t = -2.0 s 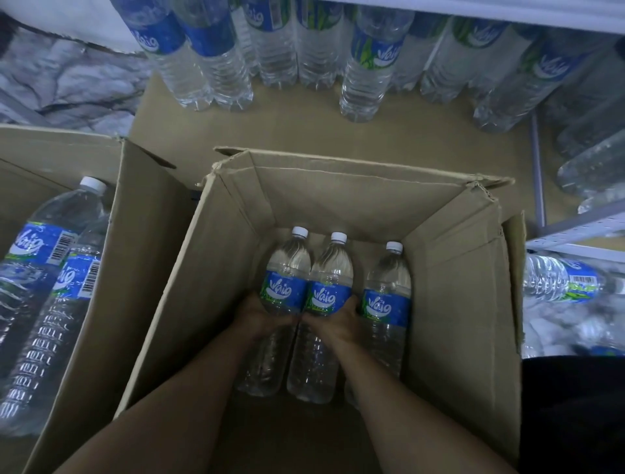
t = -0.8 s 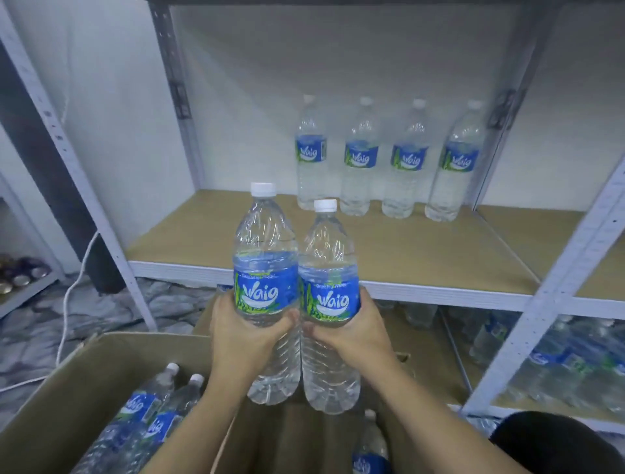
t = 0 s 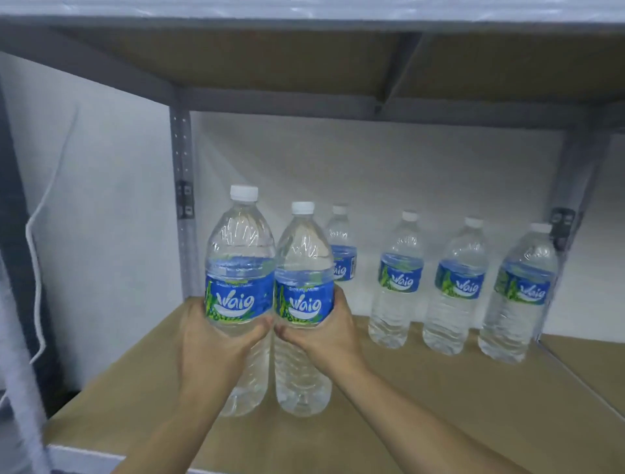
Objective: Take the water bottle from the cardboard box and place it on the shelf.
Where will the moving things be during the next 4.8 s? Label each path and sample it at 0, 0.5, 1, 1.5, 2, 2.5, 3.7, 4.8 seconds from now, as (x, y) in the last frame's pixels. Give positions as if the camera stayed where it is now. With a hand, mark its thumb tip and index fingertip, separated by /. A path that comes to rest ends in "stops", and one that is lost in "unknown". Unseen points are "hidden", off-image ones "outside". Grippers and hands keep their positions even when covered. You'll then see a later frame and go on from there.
clear water bottle with blue label: (239, 303) (228, 277) (215, 285) (212, 291) (210, 292) (222, 269) (229, 263) (220, 262)
clear water bottle with blue label: (304, 308) (287, 275) (282, 269) stops
left hand: (270, 318)/(235, 302) (254, 295)/(222, 282) (243, 305)/(207, 291) (240, 312)/(204, 298) (239, 310)/(203, 299) (244, 285)/(214, 273) (248, 280)/(219, 262) (240, 351)/(234, 334)
right hand: (276, 333)/(309, 289) (266, 291)/(297, 266) (261, 288)/(291, 260) (259, 288)/(295, 259) (284, 350)/(293, 341) (283, 354)/(291, 344) (284, 356)/(292, 350) (292, 361)/(298, 366)

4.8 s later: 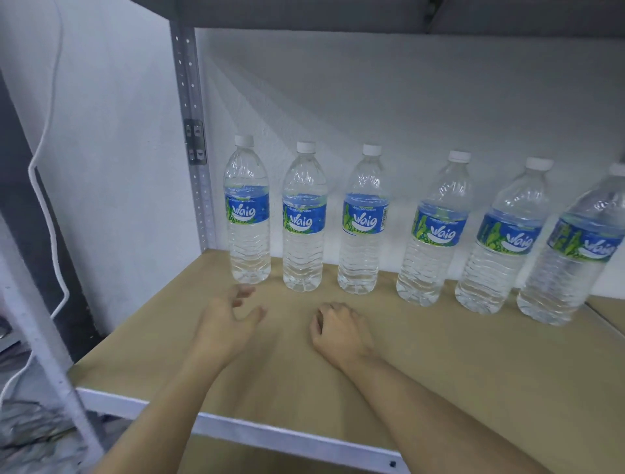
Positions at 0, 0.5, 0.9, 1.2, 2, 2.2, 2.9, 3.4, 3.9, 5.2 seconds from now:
clear water bottle with blue label: hidden outside outside outside outside outside hidden (230, 232) (178, 211) (190, 209)
left hand: (264, 304)/(256, 286) outside outside outside outside outside outside/(210, 431) (196, 315)/(167, 287) (201, 320)/(164, 297) (202, 319)/(166, 296)
right hand: (318, 315)/(323, 320) outside outside outside outside outside outside (214, 264)/(262, 224) (165, 233)/(204, 207) (179, 260)/(217, 250)

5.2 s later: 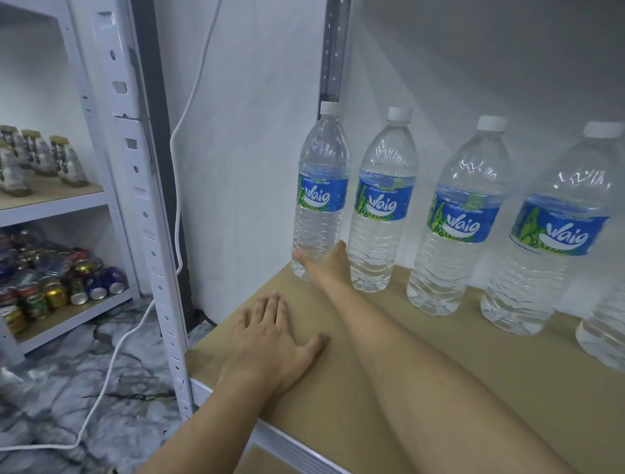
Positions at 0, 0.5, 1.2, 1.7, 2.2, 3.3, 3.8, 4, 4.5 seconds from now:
clear water bottle with blue label: (321, 193) (317, 194) (321, 192) outside stops
left hand: (322, 327)/(279, 289) (322, 327)/(280, 290) (322, 328)/(280, 289) (316, 327)/(282, 293) outside outside outside outside outside
right hand: (294, 250)/(330, 245) (300, 263)/(341, 246) (299, 262)/(341, 246) (334, 308)/(343, 281) outside/(349, 454) outside outside outside outside

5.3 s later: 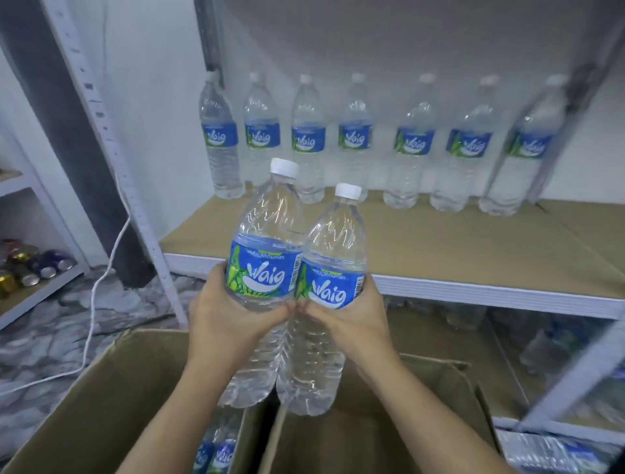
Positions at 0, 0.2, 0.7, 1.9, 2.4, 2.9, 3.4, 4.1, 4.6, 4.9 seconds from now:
clear water bottle with blue label: (260, 283) (364, 245) (530, 150) (502, 140) (504, 147) (504, 157) (495, 153) (488, 157) stops
clear water bottle with blue label: (326, 298) (426, 253) (575, 171) (547, 162) (538, 165) stops
left hand: (300, 308)/(255, 271) (390, 273)/(345, 246) (539, 184)/(494, 149) (511, 170)/(476, 143) (519, 175)/(479, 147) (520, 183)/(484, 154) (512, 175)/(476, 150) (505, 179)/(473, 150) stops
right hand: (295, 306)/(331, 273) (393, 265)/(416, 234) (538, 185)/(574, 151) (526, 176)/(549, 149) (525, 180)/(549, 163) (513, 232)/(534, 231) (512, 230)/(536, 226) stops

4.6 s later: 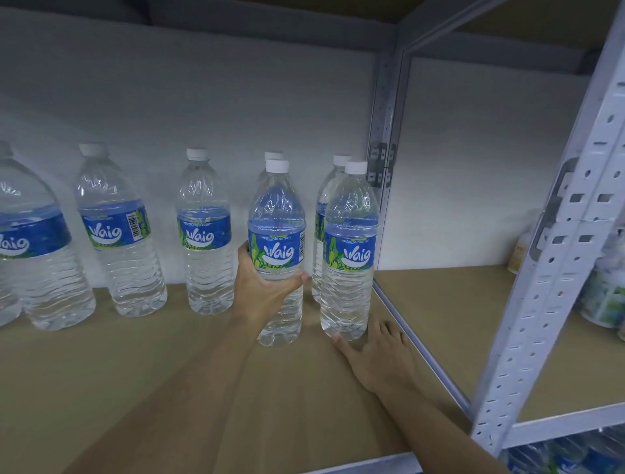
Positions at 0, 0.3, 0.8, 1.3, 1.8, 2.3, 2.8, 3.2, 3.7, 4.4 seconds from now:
left hand: (308, 279)/(265, 241) (308, 280)/(263, 243) (308, 285)/(259, 245) (237, 372)/(228, 330) outside outside outside unknown
right hand: (336, 332)/(362, 314) (335, 334)/(362, 317) (334, 334)/(361, 320) (328, 358)/(344, 344) outside unknown

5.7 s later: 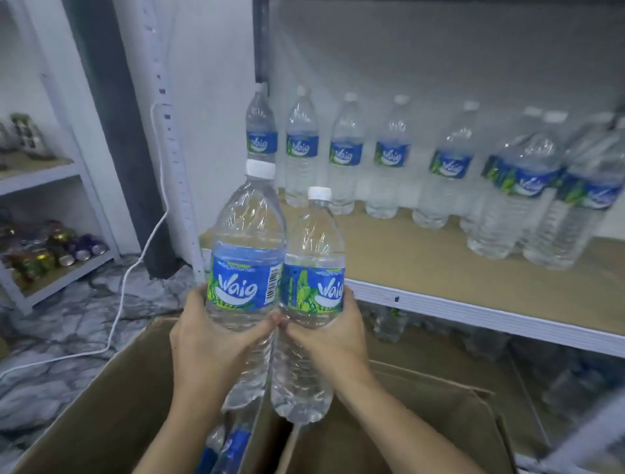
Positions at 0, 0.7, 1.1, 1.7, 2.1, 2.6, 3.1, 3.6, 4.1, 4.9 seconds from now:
clear water bottle with blue label: (244, 285) (428, 183) (430, 163) (409, 165) (412, 166) (411, 172) (403, 171) (396, 166) stops
clear water bottle with blue label: (310, 305) (484, 198) (467, 178) (457, 180) stops
left hand: (282, 319)/(230, 286) (453, 213)/(411, 184) (450, 192)/(411, 162) (429, 196)/(392, 169) (430, 195)/(392, 168) (428, 201)/(393, 175) (420, 198)/(386, 174) (412, 195)/(383, 170) (414, 192)/(379, 165) (360, 244)/(356, 228)
right hand: (270, 319)/(311, 287) (442, 214)/(491, 186) (434, 189)/(481, 166) (428, 192)/(476, 177) (425, 191)/(473, 177) (423, 231)/(458, 212) (424, 237)/(450, 229) (425, 235)/(453, 224) (425, 234)/(453, 225) (435, 246)/(447, 245)

